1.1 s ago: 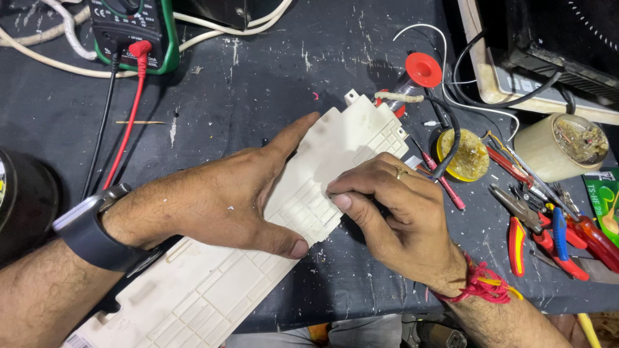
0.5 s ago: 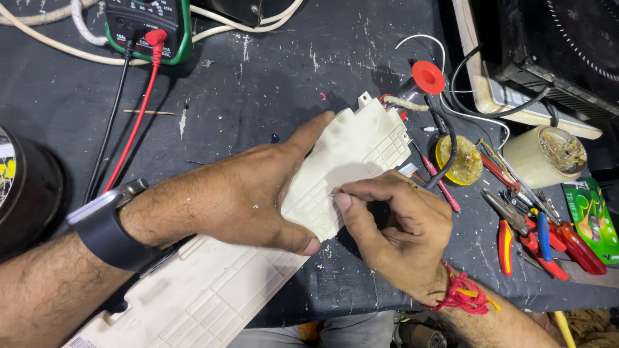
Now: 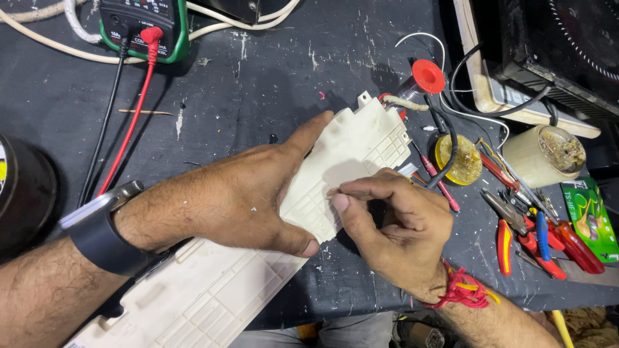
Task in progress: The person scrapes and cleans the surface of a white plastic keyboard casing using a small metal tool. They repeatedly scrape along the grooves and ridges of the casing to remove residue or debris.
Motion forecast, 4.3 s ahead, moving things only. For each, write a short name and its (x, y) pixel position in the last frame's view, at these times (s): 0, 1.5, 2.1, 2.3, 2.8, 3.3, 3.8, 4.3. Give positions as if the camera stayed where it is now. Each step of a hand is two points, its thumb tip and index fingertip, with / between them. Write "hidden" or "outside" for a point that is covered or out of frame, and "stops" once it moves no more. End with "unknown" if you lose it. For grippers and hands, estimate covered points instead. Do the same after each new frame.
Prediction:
white plastic casing: (253, 249) (257, 241) (281, 201) (296, 172) (252, 158) (262, 180) (292, 190) (232, 202)
small metal blade: (332, 194) (357, 188) (467, 218) (503, 228) (503, 228) (503, 228) (503, 228) hidden
thin pink screwdriver: (439, 183) (439, 183) (439, 183) (439, 183) (439, 183) (439, 183) (439, 183) (448, 162)
left hand: (313, 253)/(309, 116) (313, 247)/(309, 109) (292, 235)/(306, 96) (303, 225)/(314, 110) (268, 227)/(275, 128) (248, 234)/(282, 127) (310, 244)/(313, 138) (308, 254)/(299, 148)
right hand: (343, 197)/(346, 187) (368, 185)/(376, 166) (511, 224)/(512, 215) (537, 237)/(544, 226) (599, 228)/(600, 226) (541, 228)/(554, 213) (521, 216)/(529, 210) (467, 180)/(478, 172)

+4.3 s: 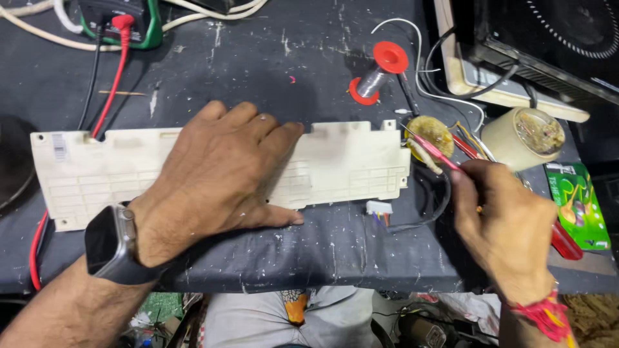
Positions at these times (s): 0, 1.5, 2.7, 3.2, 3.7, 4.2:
white plastic casing: (221, 174) (219, 168) (214, 169) (205, 171) (203, 166) (197, 172)
thin pink screwdriver: (434, 152) (335, 199) (321, 186) (319, 187) (325, 182) hidden
left hand: (290, 232)/(290, 128) (306, 218)/(297, 142) (312, 214)/(289, 146) (308, 209)/(287, 150) (307, 212)/(287, 149) (307, 218)/(282, 151)
right hand: (456, 174)/(467, 167) (337, 206)/(349, 210) (354, 234)/(328, 186) (345, 235)/(322, 182) (339, 199)/(334, 185) (323, 177)/(348, 161)

